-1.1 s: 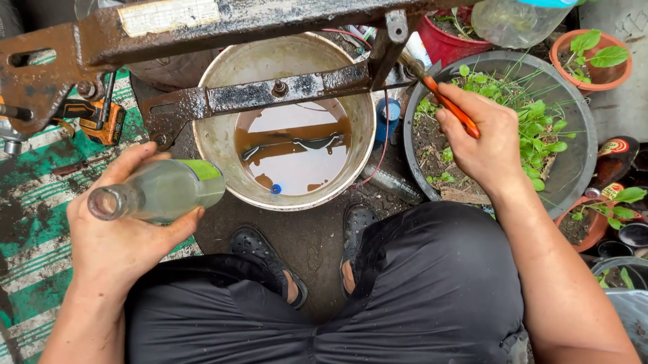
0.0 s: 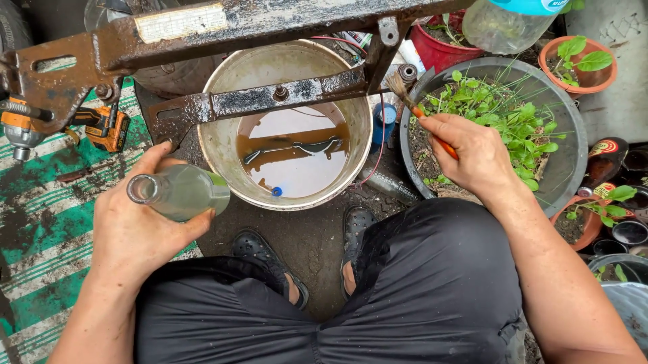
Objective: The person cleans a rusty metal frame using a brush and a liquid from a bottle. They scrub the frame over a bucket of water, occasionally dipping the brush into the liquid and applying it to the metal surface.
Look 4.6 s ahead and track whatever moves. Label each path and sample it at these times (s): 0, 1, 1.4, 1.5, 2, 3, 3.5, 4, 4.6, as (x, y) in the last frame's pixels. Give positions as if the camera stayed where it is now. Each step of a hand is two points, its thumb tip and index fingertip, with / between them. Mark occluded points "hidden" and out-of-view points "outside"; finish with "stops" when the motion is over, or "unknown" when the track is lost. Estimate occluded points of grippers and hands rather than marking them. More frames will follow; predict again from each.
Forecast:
clear glass bottle with green label: (182, 192) (179, 194) (180, 193) (178, 194) (173, 189) (121, 355) (116, 349) (112, 341) (100, 354)
orange-handled paintbrush: (422, 116) (446, 102) (437, 100) (437, 96) (430, 98) (396, 151) hidden hidden outside
left hand: (205, 213)/(171, 144) (202, 217)/(168, 147) (202, 217)/(169, 147) (201, 217)/(168, 148) (196, 216)/(159, 148) (129, 341)/(99, 363) (128, 337)/outside (119, 327)/(89, 356) (102, 357)/(115, 352)
right hand: (435, 137)/(422, 120) (459, 106)/(450, 96) (451, 102)/(441, 94) (450, 101)/(441, 94) (445, 104)/(438, 96) (416, 162)/(405, 141) unknown

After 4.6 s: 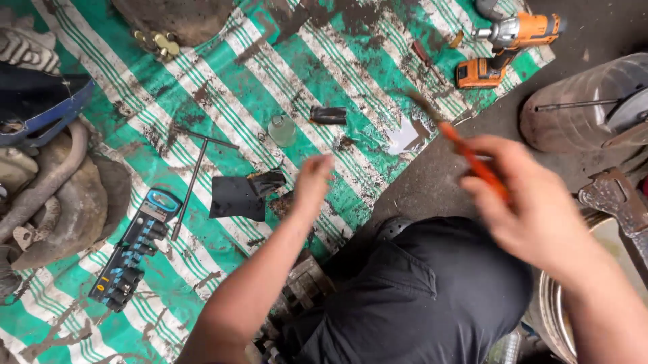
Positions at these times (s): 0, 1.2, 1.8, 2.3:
orange-handled paintbrush: (461, 147) (279, 123) (285, 125) (418, 171)
left hand: (327, 154)/(325, 160) (285, 126)/(266, 121) (273, 112)/(260, 121) (584, 253)/(599, 237)
right hand: (467, 187)/(466, 148) outside/(564, 352) outside/(586, 363) (599, 327)/(579, 314)

